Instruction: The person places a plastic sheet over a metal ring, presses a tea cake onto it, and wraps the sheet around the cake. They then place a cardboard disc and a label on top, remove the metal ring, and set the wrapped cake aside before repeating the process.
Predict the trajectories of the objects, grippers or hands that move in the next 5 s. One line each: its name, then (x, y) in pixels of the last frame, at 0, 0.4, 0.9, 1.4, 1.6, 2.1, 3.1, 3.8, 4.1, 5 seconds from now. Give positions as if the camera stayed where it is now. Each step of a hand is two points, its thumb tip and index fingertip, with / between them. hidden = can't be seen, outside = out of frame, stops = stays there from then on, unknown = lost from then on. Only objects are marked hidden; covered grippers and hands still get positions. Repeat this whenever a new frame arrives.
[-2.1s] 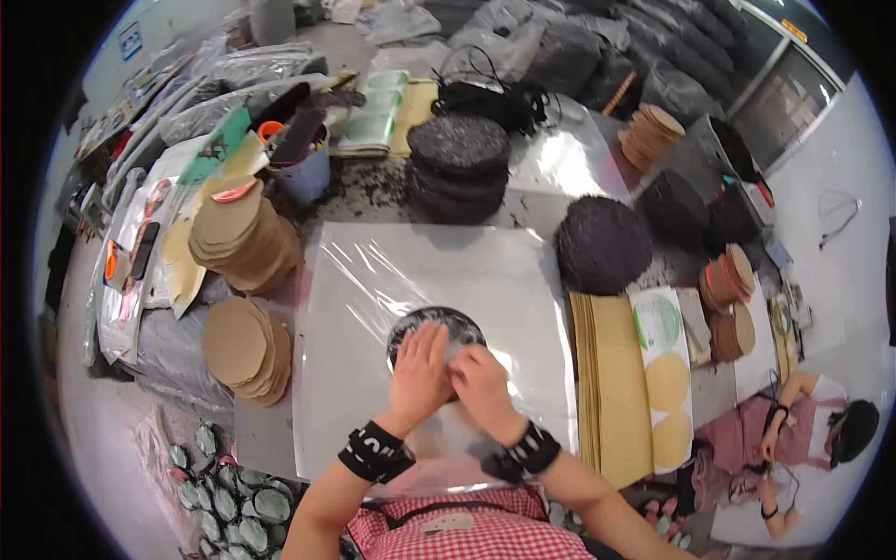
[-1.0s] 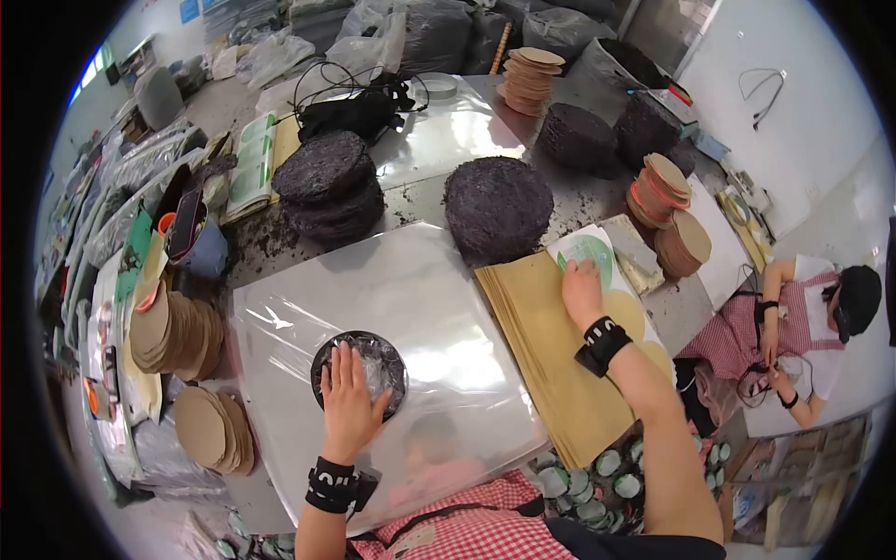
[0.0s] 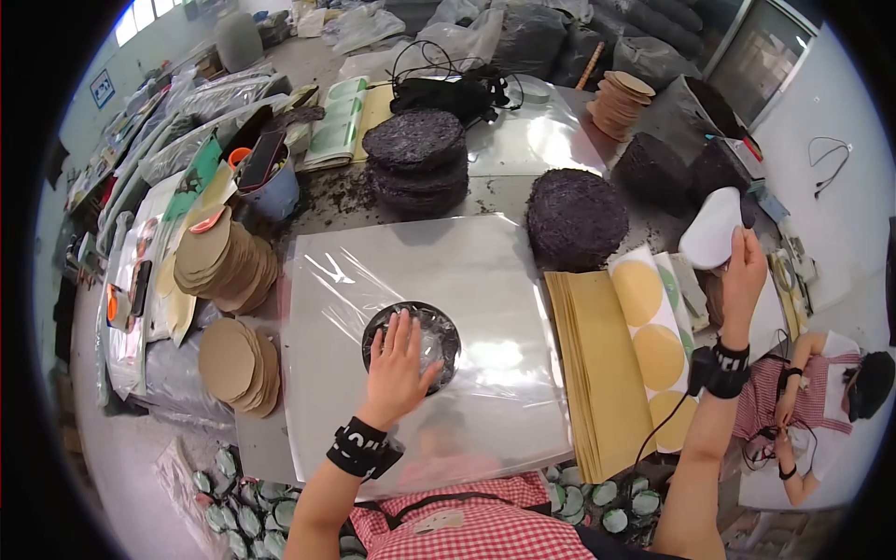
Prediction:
metal ring: (412, 347) (412, 347) (412, 347) (464, 378) (449, 390) (439, 388) (418, 344) (415, 345) (415, 345) hidden
plastic-wrapped tea cake: (414, 346) (409, 344) (409, 347) (382, 368) (322, 480) hidden hidden hidden hidden hidden
round green label: (711, 228) (405, 347) (405, 347) (383, 370) (322, 483) hidden hidden hidden hidden hidden
dark round tea cake: (578, 213) (578, 213) (578, 213) (578, 213) (578, 213) (578, 213) (578, 213) (579, 212) (582, 207) (410, 337)
left hand: (433, 364)/(413, 321) (433, 372)/(428, 337) (370, 362)/(356, 332) (424, 402)/(411, 367) (407, 413)/(395, 387) (339, 505)/(323, 472) (341, 461)/(343, 453) (246, 382)/(244, 371) (246, 380)/(244, 371) (395, 365)/(385, 344)
right hand: (716, 241)/(711, 237) (417, 390)/(426, 335) (391, 372)/(381, 330) (421, 362)/(412, 346) (415, 399)/(410, 384) (469, 444)/(468, 398) (453, 410)/(456, 380) (570, 241)/(576, 236) (611, 218)/(609, 217) (476, 344)/(496, 314)

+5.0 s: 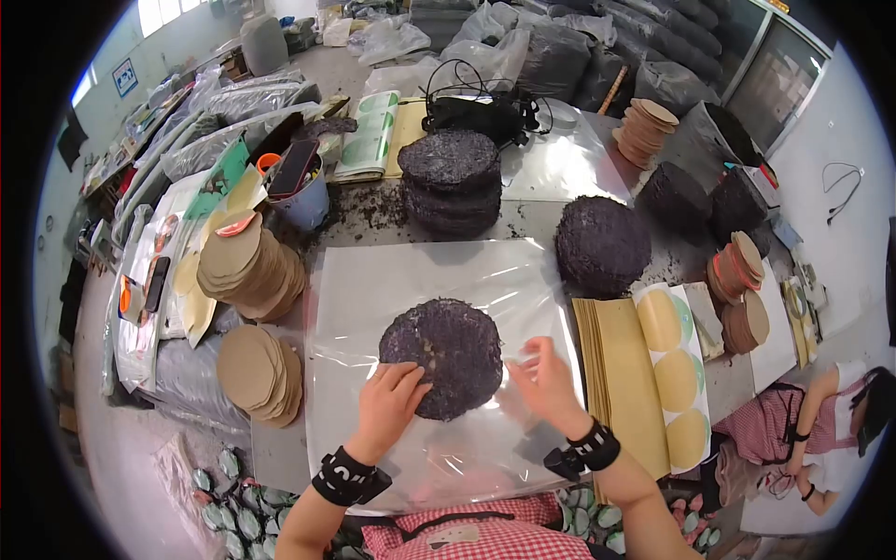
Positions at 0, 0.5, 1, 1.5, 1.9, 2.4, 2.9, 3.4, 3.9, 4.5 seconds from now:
dark round tea cake: (603, 241) (603, 241) (607, 236) (608, 238) (646, 227) (444, 353) (440, 353) (438, 363) stops
left hand: (428, 385)/(420, 364) (431, 380)/(417, 337) (369, 399)/(367, 387) (368, 410)/(366, 400) (359, 401)/(358, 391) (413, 383)/(405, 356) (428, 391)/(422, 326) (423, 364)/(416, 340) (419, 456)/(410, 422) (429, 469)/(395, 428)
right hand: (507, 367)/(528, 339) (475, 325)/(491, 293) (604, 243)/(606, 242) (600, 253)/(603, 254) (670, 243)/(659, 232) (502, 337)/(503, 331) (467, 372)/(457, 322) (462, 382)/(462, 345) (491, 453)/(492, 415) (509, 455)/(511, 425)

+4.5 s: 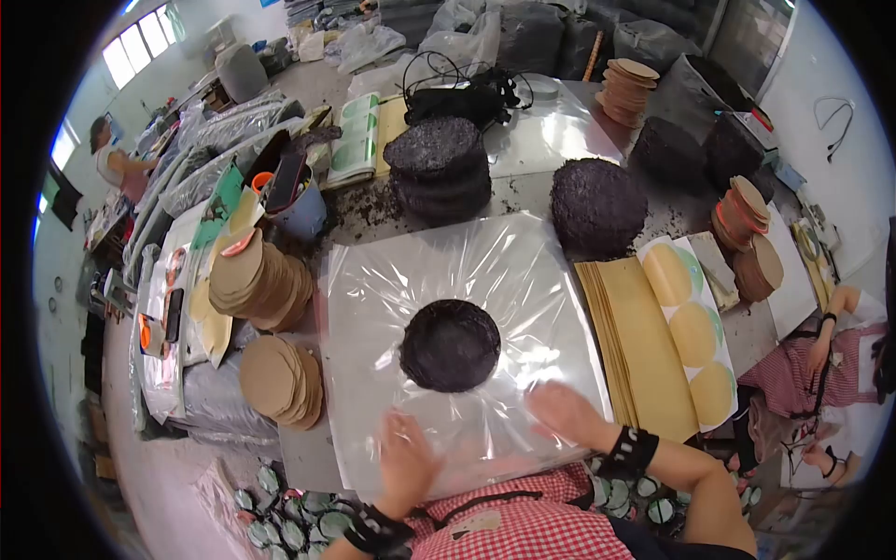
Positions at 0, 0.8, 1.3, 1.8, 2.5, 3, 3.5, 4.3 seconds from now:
clear plastic sheet: (455, 353) (414, 295) (443, 343) (457, 338) (454, 344) stops
left hand: (451, 451)/(413, 414) (413, 360)/(371, 327) (460, 359)/(421, 321) (460, 368)/(447, 332) (482, 380)/(463, 331) (485, 380)/(463, 331) (480, 380)/(464, 331) (466, 378)/(448, 330)
right hand: (529, 427)/(526, 397) (469, 346)/(457, 327) (462, 330)/(455, 310) (451, 356)/(441, 334) (474, 356)/(472, 348) (646, 290)/(666, 287) (606, 363)/(620, 350) (687, 401)/(703, 381)

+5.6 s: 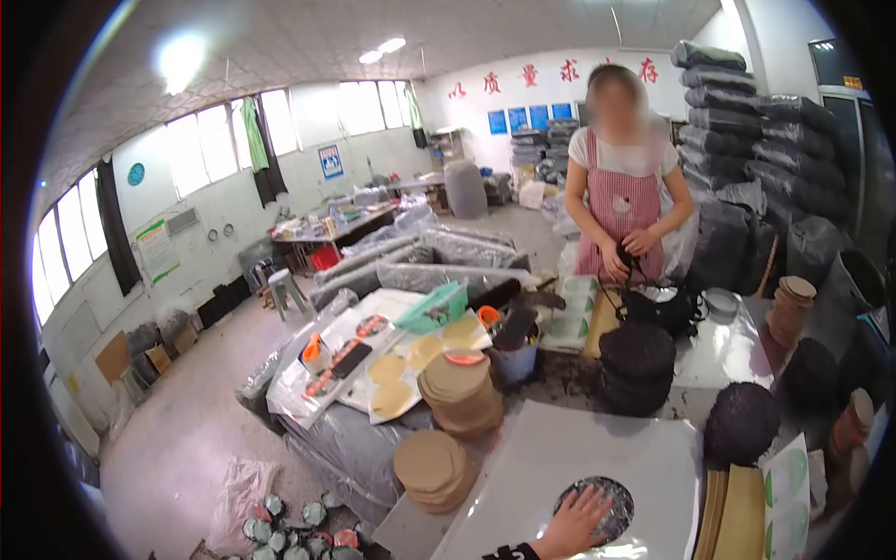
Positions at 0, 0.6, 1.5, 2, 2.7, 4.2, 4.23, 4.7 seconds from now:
metal ring: (594, 510) (594, 510) (594, 510) (594, 510) (594, 510) (606, 543) (603, 544) (558, 557)
clear plastic sheet: hidden (593, 510) (603, 510) (603, 509) (595, 503) (549, 544) (545, 546) hidden
dark round tea cake: hidden (593, 510) (602, 510) (602, 509) (595, 504) (549, 545) (545, 547) hidden
round green label: hidden hidden hidden hidden (595, 506) (549, 546) (545, 548) hidden

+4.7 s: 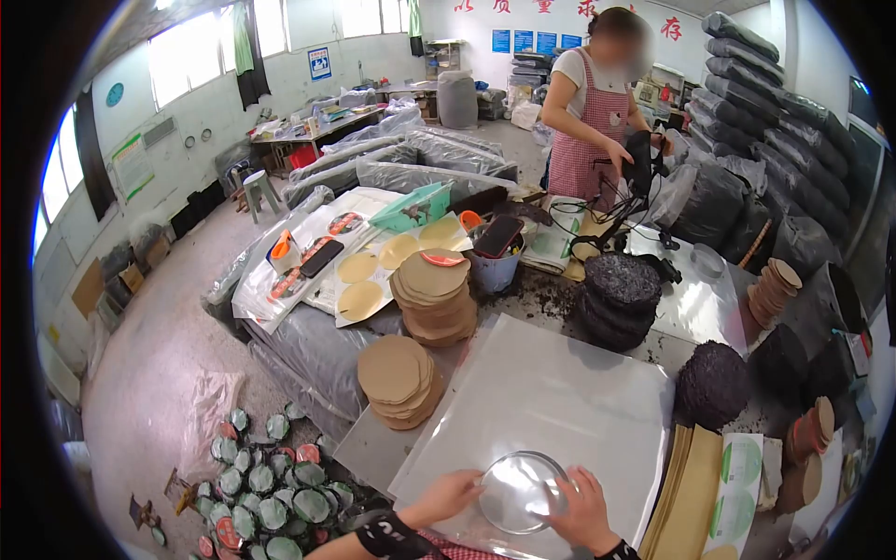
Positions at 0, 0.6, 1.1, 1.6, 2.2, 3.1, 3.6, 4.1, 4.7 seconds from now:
metal ring: (524, 491) (524, 485) (484, 502) (576, 438) stops
clear plastic sheet: (546, 431) (547, 432) (530, 448) (549, 448) stops
brown cardboard disc: (391, 368) (391, 368) (391, 368) (395, 368) (390, 363) (562, 435) hidden hidden hidden
dark round tea cake: (714, 381) (714, 381) (714, 381) (714, 381) (718, 383) (691, 404) (568, 429) (560, 435) (558, 440)
left hand: (479, 491)/(480, 479) (440, 509)/(440, 500) (469, 462)/(469, 463) (425, 396)/(420, 381) (411, 386)/(411, 383) (549, 470)/(562, 462) (555, 448)/(561, 433) (534, 466)/(558, 403) (525, 458)/(559, 415)
right hand: (544, 506)/(556, 484) (531, 529)/(549, 507) (514, 536)/(523, 516) (554, 557)/(555, 538) (712, 405)/(711, 404) (711, 419)/(702, 413) (619, 437)/(608, 435) (577, 442)/(589, 408) (573, 446)/(578, 434)

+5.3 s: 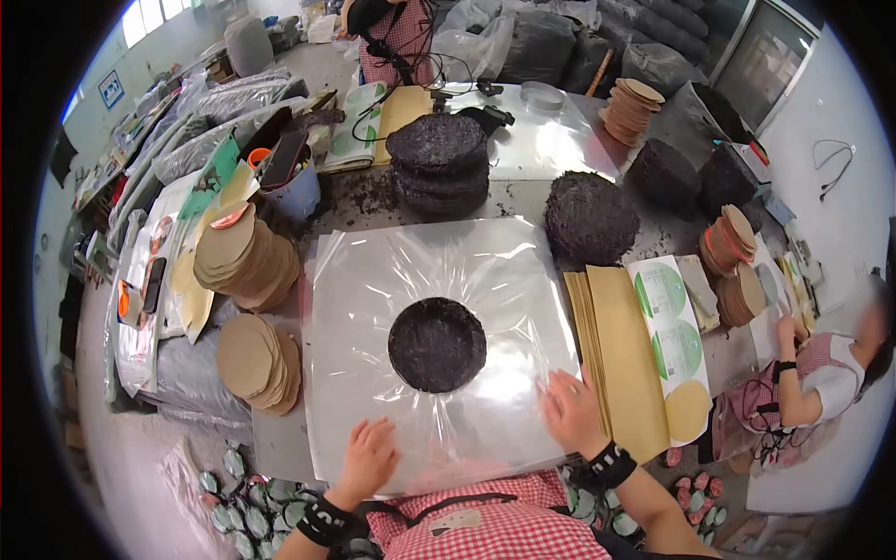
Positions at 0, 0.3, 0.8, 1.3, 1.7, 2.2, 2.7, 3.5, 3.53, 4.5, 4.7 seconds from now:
round green label: (678, 349) (678, 349) (678, 349) (678, 349) (678, 349) (678, 349) (678, 349) (683, 342) (683, 342) (495, 332) (430, 364)
clear plastic sheet: (440, 350) (440, 350) (432, 314) (396, 294) (430, 317) (433, 351) (436, 361) (427, 363) (427, 363) (434, 363) (435, 362)
dark round tea cake: (437, 344) (437, 344) (431, 345) (432, 352) (438, 355) (434, 353) (433, 363) (445, 363) (444, 364) (435, 365) (435, 364)
left hand: (398, 457)/(390, 448) (420, 506)/(424, 497) (442, 382)/(427, 362) (384, 350)/(355, 326) (447, 364)/(412, 323) (439, 362)/(434, 350) (448, 383)/(440, 343) (457, 386)/(444, 342) (457, 386)/(444, 342) (460, 384)/(445, 346) (462, 391)/(453, 351)
right hand: (545, 404)/(556, 374) (592, 354)/(603, 329) (482, 371)/(513, 319) (406, 350)/(415, 332) (462, 296)/(468, 282) (427, 347)/(429, 343) (445, 376)/(444, 365) (664, 372)/(672, 353) (665, 371)/(672, 352) (503, 368)/(520, 324) (441, 404)/(449, 349)

